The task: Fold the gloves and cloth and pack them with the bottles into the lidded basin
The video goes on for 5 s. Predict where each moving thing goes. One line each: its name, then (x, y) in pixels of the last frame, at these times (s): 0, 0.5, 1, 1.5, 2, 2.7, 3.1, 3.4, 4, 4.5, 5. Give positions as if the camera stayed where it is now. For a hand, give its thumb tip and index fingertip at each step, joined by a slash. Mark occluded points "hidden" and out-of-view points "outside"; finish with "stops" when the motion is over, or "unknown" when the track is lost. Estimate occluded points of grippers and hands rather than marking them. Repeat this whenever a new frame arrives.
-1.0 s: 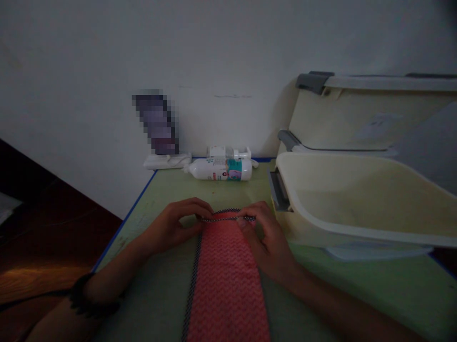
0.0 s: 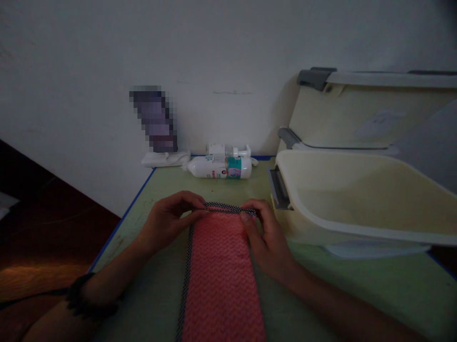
pink cloth with checkered trim: (221, 273) (217, 271) (210, 265) (211, 256) (220, 235) (217, 232) (204, 245) (211, 245) (219, 257) (222, 262) (222, 266)
left hand: (205, 214)/(202, 211) (202, 204)/(203, 204) (193, 197)/(200, 188) (205, 214)/(204, 198) (205, 212)/(205, 192) (207, 220)/(218, 208) (195, 224)/(196, 224) (202, 241)/(213, 214) (209, 240)/(215, 203) (213, 232)/(210, 196) (203, 283)/(215, 211)
right hand: (246, 216)/(241, 210) (241, 219)/(240, 218) (220, 251)/(220, 227) (225, 275)/(217, 256) (219, 277)/(221, 230) (225, 268)/(218, 234) (223, 253)/(215, 236) (226, 244)/(230, 216) (230, 277)/(230, 219) (220, 263)/(227, 216) (224, 260)/(227, 219)

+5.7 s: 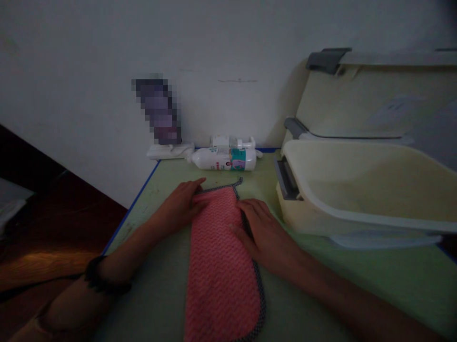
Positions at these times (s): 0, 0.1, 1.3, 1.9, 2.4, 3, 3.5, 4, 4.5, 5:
pink cloth with checkered trim: (221, 258) (221, 258) (224, 262) (224, 263) (225, 260) (222, 261) (182, 145) (209, 232) (210, 198) (208, 199)
left hand: (207, 202)/(207, 181) (207, 200)/(210, 186) (205, 202)/(203, 203) (204, 203)/(200, 205) (203, 196)/(207, 192) (211, 203)/(211, 189) (153, 126)/(146, 125) (187, 275)/(198, 274) (198, 181)/(197, 181) (196, 182)/(199, 174)
right hand: (234, 226)/(232, 208) (232, 225)/(233, 201) (241, 211)/(244, 209) (245, 206)/(246, 205) (245, 207)/(250, 204) (243, 207)/(242, 204) (234, 133)/(233, 118) (237, 260)/(228, 257) (227, 189)/(234, 173) (216, 217)/(213, 197)

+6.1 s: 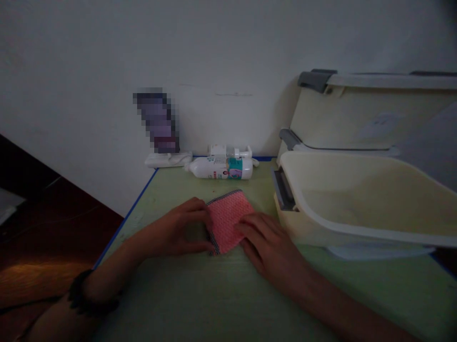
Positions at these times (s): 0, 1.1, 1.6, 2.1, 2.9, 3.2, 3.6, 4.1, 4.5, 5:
pink cloth with checkered trim: (228, 220) (229, 223) (222, 231) (219, 226) (218, 223) (215, 239) (215, 238) (214, 237) (209, 238) (212, 236)
left hand: (212, 249)/(212, 235) (211, 241)/(216, 241) (208, 251)/(211, 239) (198, 231)/(209, 217) (199, 218)/(199, 194) (192, 227)/(202, 209) (197, 220)/(206, 207) (192, 215)/(205, 205) (201, 224)/(206, 220) (193, 269)/(210, 218)
right hand: (244, 239)/(235, 229) (248, 235)/(240, 239) (249, 230)/(235, 216) (253, 232)/(235, 219) (241, 243)/(232, 243) (235, 239)/(226, 224) (233, 213)/(224, 205) (237, 214)/(227, 200) (215, 244)/(219, 211) (221, 242)/(223, 212)

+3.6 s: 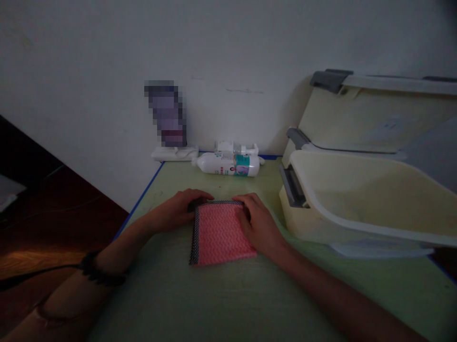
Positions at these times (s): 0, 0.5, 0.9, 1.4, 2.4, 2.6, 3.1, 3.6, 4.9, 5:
pink cloth with checkered trim: (221, 232) (220, 230) (216, 230) (219, 229) (226, 208) (226, 210) (222, 210) (225, 209) (215, 190) (217, 195)
left hand: (203, 213)/(212, 202) (199, 208)/(211, 200) (208, 217)/(213, 214) (200, 260)/(217, 212) (210, 231)/(221, 218) (206, 221)/(219, 217) (208, 239)/(219, 226) (206, 223)/(218, 219) (207, 199)/(201, 196) (206, 201)/(198, 197)
right hand: (240, 208)/(231, 200) (243, 209)/(234, 196) (223, 237)/(226, 206) (228, 235)/(229, 207) (242, 224)/(235, 224) (239, 234)/(236, 229) (240, 233)/(225, 217) (240, 230)/(232, 220) (242, 220)/(240, 184) (239, 223)/(237, 188)

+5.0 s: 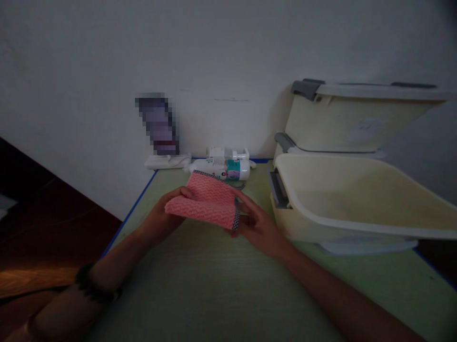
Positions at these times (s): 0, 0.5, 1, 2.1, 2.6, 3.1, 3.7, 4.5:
pink cloth with checkered trim: (208, 200) (216, 204) (223, 197) (221, 207) (222, 209) (221, 208) (222, 209) (214, 220)
left hand: (197, 207)/(190, 204) (205, 216)/(201, 213) (208, 217)/(205, 206) (207, 222)/(192, 217) (210, 219)/(212, 218) (209, 216)/(206, 215) (210, 224)/(201, 185) (210, 228)/(218, 208)
right hand: (231, 227)/(228, 192) (231, 225)/(232, 211) (239, 209)/(237, 201) (233, 221)/(227, 215) (239, 207)/(241, 214) (239, 208)/(244, 212) (242, 208)/(248, 211) (231, 223)/(230, 216)

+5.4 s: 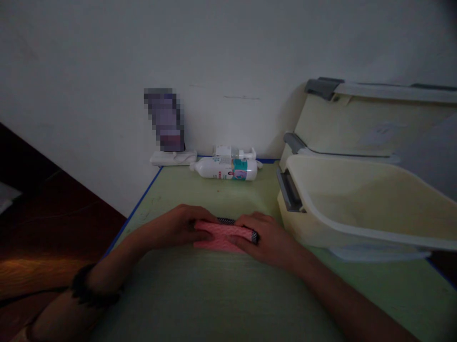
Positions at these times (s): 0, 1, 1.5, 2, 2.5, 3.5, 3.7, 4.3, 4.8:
pink cloth with checkered trim: (224, 236) (226, 232) (230, 218) (222, 234) (227, 215) (265, 214) (258, 191) (346, 182) (369, 178)
open cream plastic basin with gray latches: (368, 203) (368, 203) (368, 203) (368, 203) (368, 203) (368, 203) (368, 203) (368, 203) (317, 208)
left hand: (210, 235)/(216, 233) (217, 229)/(219, 231) (212, 218)/(215, 205) (221, 222)/(219, 215) (211, 198)/(208, 195) (247, 165)/(263, 166) (246, 173)/(245, 168) (291, 156)/(294, 165) (261, 227)/(263, 207)
right hand: (231, 238)/(230, 233) (236, 234)/(234, 233) (241, 222)/(235, 222) (227, 238)/(224, 226) (234, 225)/(235, 224) (253, 218)/(251, 184) (243, 194)/(250, 188) (344, 167)/(340, 174) (364, 166)/(351, 174)

